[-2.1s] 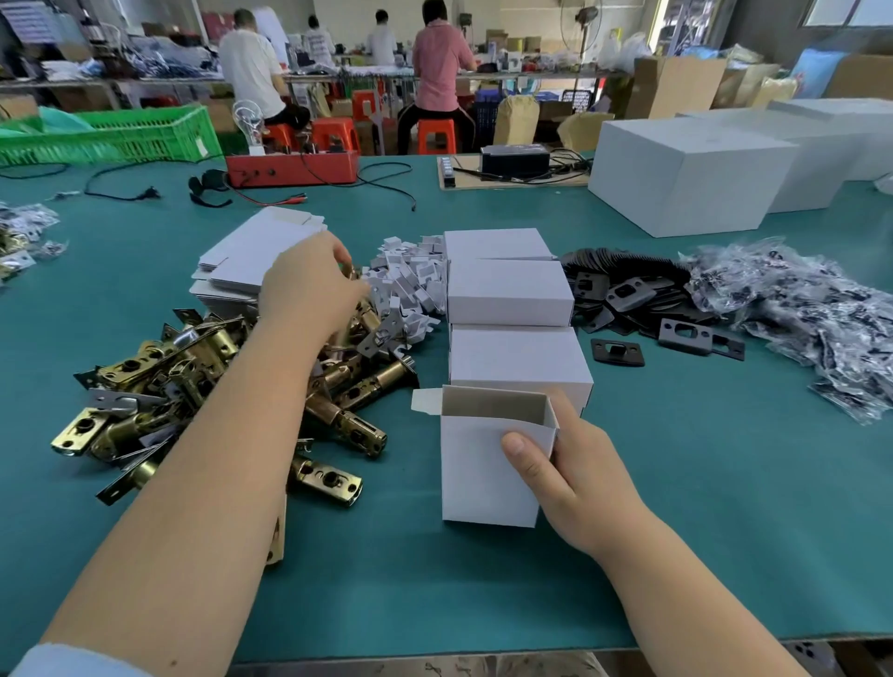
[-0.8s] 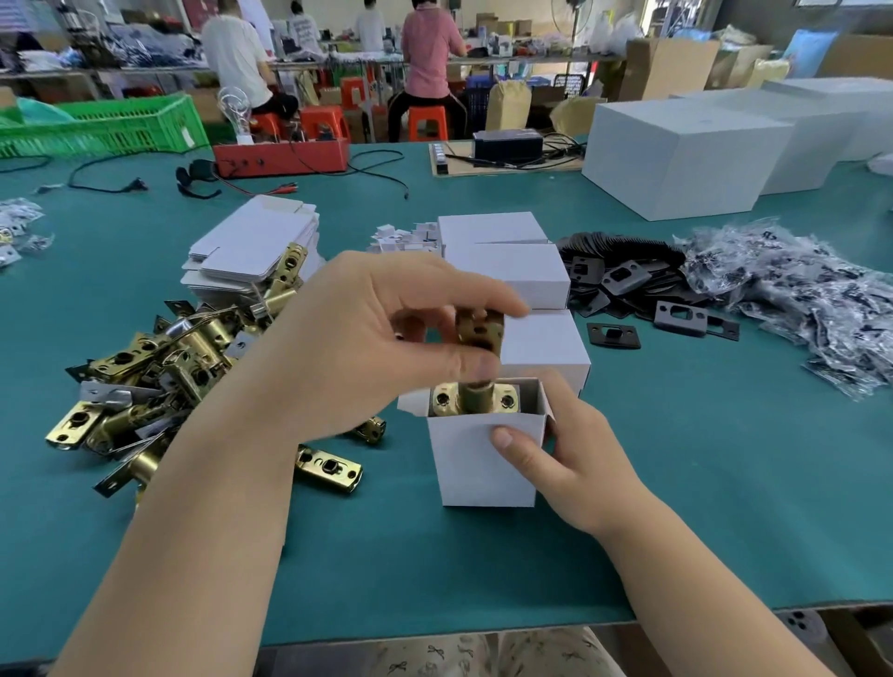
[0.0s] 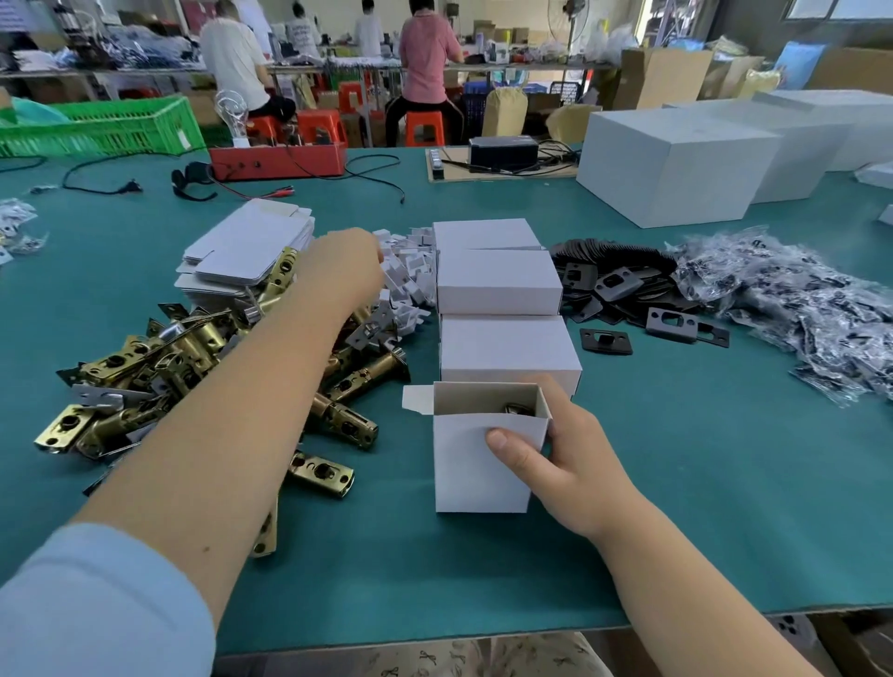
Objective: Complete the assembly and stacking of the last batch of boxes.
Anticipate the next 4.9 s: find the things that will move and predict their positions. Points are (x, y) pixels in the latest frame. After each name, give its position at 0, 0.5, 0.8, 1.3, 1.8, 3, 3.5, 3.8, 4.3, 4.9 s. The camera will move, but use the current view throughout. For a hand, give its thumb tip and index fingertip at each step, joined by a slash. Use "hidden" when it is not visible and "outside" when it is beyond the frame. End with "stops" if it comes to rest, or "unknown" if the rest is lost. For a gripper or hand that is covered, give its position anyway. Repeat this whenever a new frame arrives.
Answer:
small white plastic insert: hidden hidden hidden (459, 359) (462, 391) hidden hidden hidden hidden hidden
black strike plate: (606, 342) (606, 342) (606, 342) (606, 342) (606, 342) (606, 342) (592, 342) (593, 354) (636, 341) (614, 304)
left hand: (362, 270)/(373, 268) (411, 309)/(416, 309) (434, 261)/(426, 230) (481, 373)/(496, 317) (487, 357)/(469, 367) (479, 401)/(499, 374) (463, 384)/(480, 427) (463, 384)/(468, 429) (466, 393)/(464, 434) (466, 405)/(464, 429)
right hand: (488, 428)/(489, 404) (489, 428)/(485, 397) (484, 428)/(486, 401) (487, 427)/(486, 397) (488, 430)/(484, 397) (599, 354)/(570, 376) (588, 344)/(593, 337) (603, 340)/(598, 341) (643, 332)/(626, 327) (625, 293)/(616, 290)

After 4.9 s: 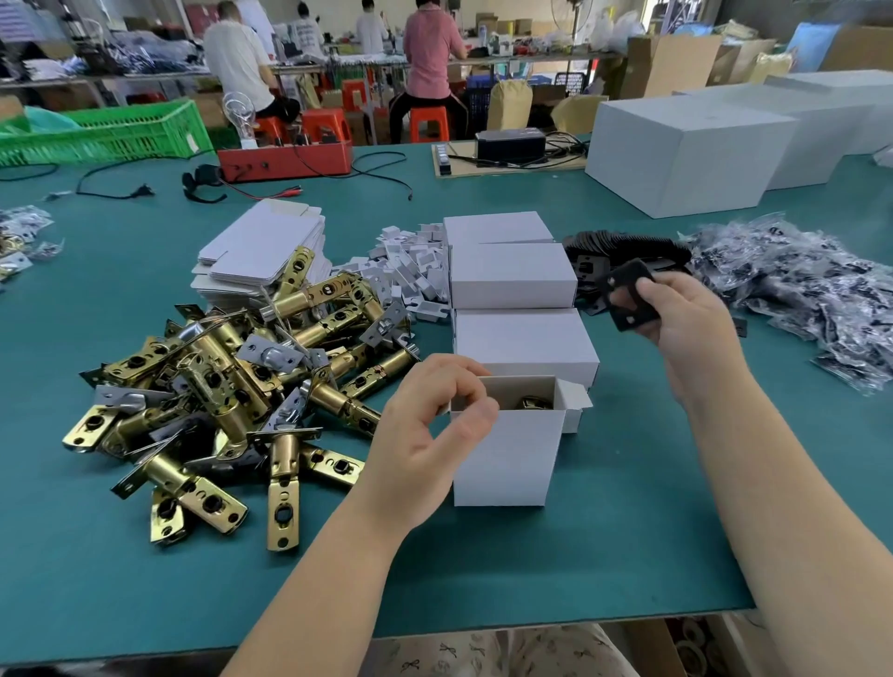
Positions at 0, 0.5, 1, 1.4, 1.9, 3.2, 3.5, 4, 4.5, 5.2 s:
small white cardboard box: (509, 444) (506, 451) (505, 452) (515, 449) (515, 447) (536, 441) (536, 450) (533, 449) (524, 454) (531, 439)
black strike plate: (629, 295) (494, 389) hidden hidden hidden hidden hidden hidden hidden hidden
clear bag of screws: hidden hidden hidden hidden hidden (653, 303) (539, 352) (483, 384) hidden hidden
left hand: (484, 398)/(482, 422) (482, 394)/(507, 388) (477, 390)/(497, 402) (537, 431)/(479, 418) (529, 419)/(480, 414) (532, 415)/(511, 386) (526, 420)/(502, 363) (518, 409)/(498, 360) (527, 417)/(509, 369) (523, 425)/(472, 357)
right hand: (640, 283)/(631, 280) (501, 382)/(482, 383) (514, 379)/(501, 387) (653, 314)/(639, 308) (790, 368)/(800, 350) (632, 309)/(640, 304) (528, 342)/(539, 332) (483, 356)/(498, 363) (496, 395)/(499, 410) (576, 393)/(601, 355)

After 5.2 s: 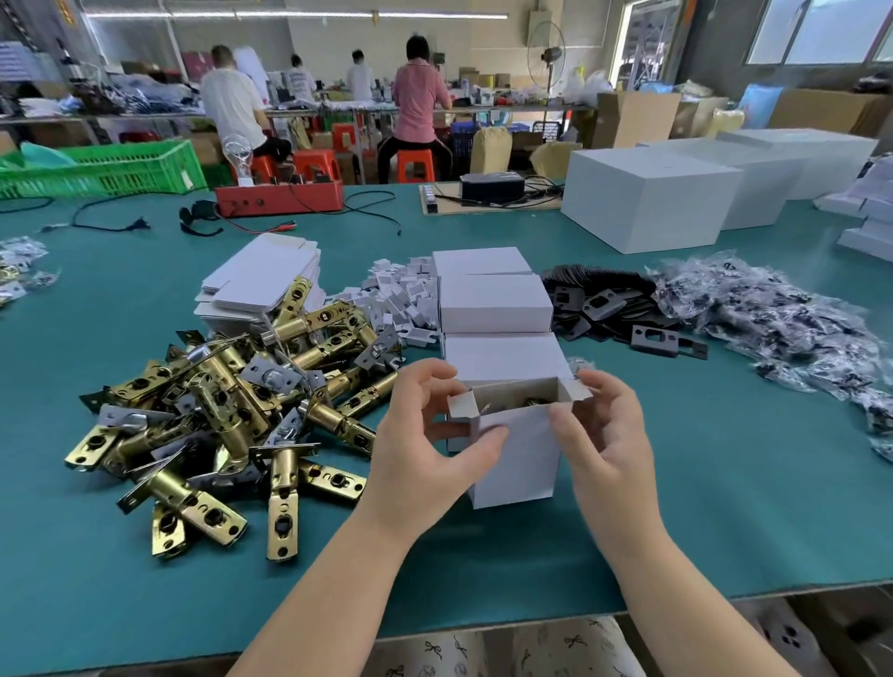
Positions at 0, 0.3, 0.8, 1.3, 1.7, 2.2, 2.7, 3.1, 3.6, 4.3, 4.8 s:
small white cardboard box: (515, 447) (515, 446) (515, 447) (513, 452) (511, 455) (517, 463) (513, 457) (509, 460) (502, 441) (519, 347) (505, 346)
left hand: (507, 434)/(462, 373) (511, 442)/(466, 403) (494, 409)/(493, 384) (493, 400)/(470, 354) (473, 397)/(511, 373) (518, 427)/(519, 394) (504, 392)/(517, 380) (493, 405)/(515, 389) (481, 414)/(485, 376) (475, 355)/(470, 317) (498, 379)/(462, 325)
right hand: (554, 405)/(574, 372) (548, 404)/(587, 368) (552, 406)/(567, 361) (541, 390)/(572, 322) (543, 395)/(534, 370) (550, 424)/(535, 425) (517, 380)/(517, 376) (524, 408)/(509, 391) (500, 453)/(539, 374) (537, 361)/(579, 302) (532, 346)/(553, 310)

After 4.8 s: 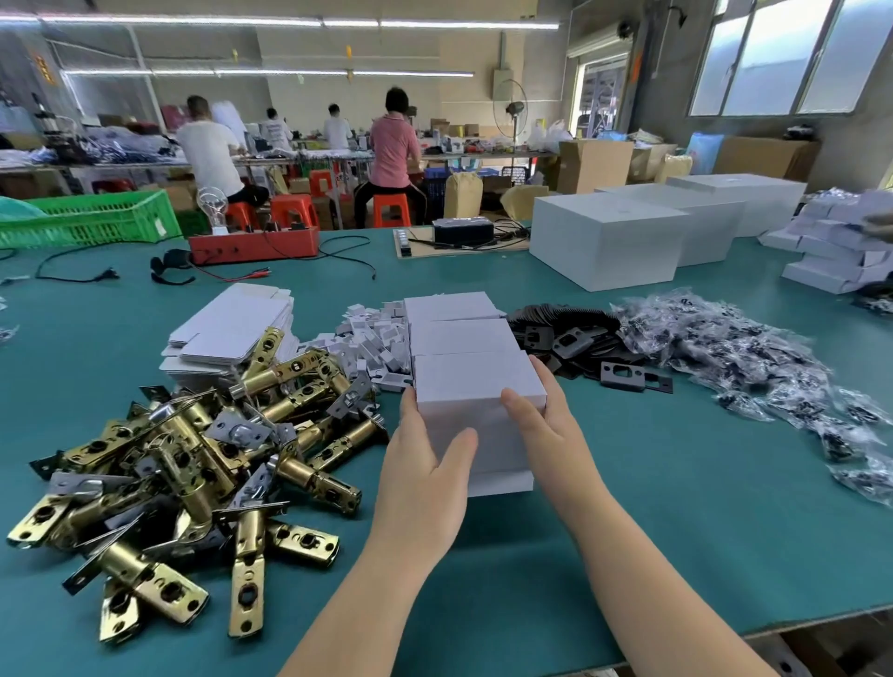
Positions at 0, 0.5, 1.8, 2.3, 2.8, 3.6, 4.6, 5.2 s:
white folding carton: hidden hidden (324, 291) (375, 372) (330, 321) (484, 360) (515, 367) (482, 406)
flat white carton blank: hidden hidden hidden (388, 411) (376, 375) stops
left hand: (468, 425)/(431, 372) (397, 366)/(401, 352) (271, 290)/(276, 287) (398, 388)/(389, 356) (297, 344)/(317, 314) (461, 422)/(451, 363) (483, 457)/(513, 394) (472, 396)/(449, 456)
right hand: (500, 390)/(518, 354) (543, 380)/(507, 353) (559, 394)/(546, 378) (560, 405)/(551, 385) (550, 395)/(554, 359) (527, 374)/(529, 340) (559, 360)/(494, 374) (514, 375)/(511, 408)

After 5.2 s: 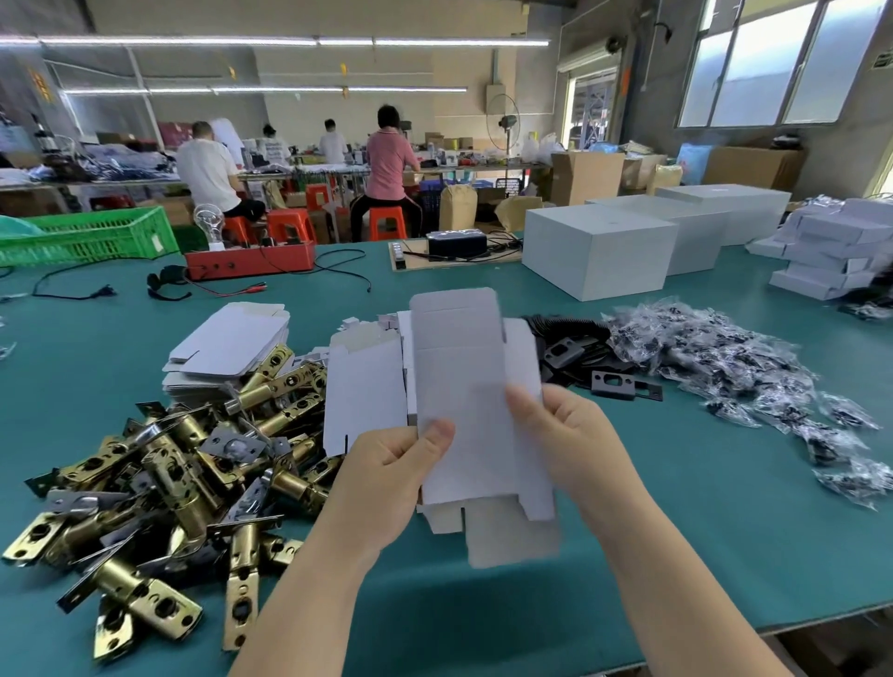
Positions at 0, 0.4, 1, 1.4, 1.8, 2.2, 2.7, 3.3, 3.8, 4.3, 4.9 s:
white folding carton: (472, 416) (473, 449) (480, 442) (483, 470) (499, 450) (491, 469) (484, 510) (504, 513) (476, 376) (475, 384) (465, 408)
left hand: (461, 406)/(441, 466) (425, 352)/(421, 422) (448, 374)/(451, 318) (439, 379)/(481, 382) (534, 434)/(503, 357) (455, 411)/(412, 324) (418, 369)/(427, 333) (457, 376)/(486, 380) (388, 352)/(395, 327) (383, 348)/(392, 318) (374, 396)/(386, 372)
right hand: (502, 385)/(501, 417) (525, 383)/(528, 428) (508, 376)/(498, 334) (504, 388)/(485, 389) (540, 360)/(513, 370) (492, 398)/(505, 333) (470, 395)/(463, 409) (448, 414)/(473, 372) (503, 380)/(502, 357) (526, 390)/(508, 382) (572, 349)/(498, 360)

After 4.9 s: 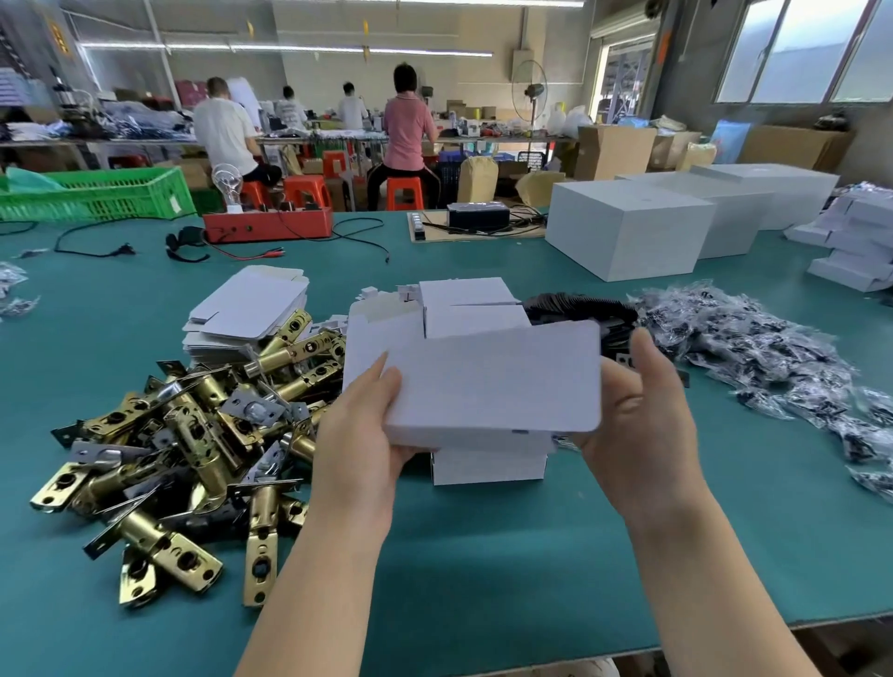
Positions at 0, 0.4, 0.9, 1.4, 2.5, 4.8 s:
white folding carton: (488, 385) (457, 420) (489, 485) (483, 485) (484, 493) (479, 434)
brass door latch: (293, 353) (293, 353) (296, 333) (298, 320) (475, 395) (462, 433)
left hand: (395, 368)/(408, 344) (435, 448)/(440, 478) (307, 320)/(305, 325) (267, 317)/(272, 307) (474, 381)/(472, 330) (438, 416)/(464, 406)
right hand: (611, 329)/(530, 337) (522, 384)/(507, 358) (512, 442)/(503, 413) (497, 445)/(495, 412) (472, 454)/(473, 395) (495, 293)/(493, 285)

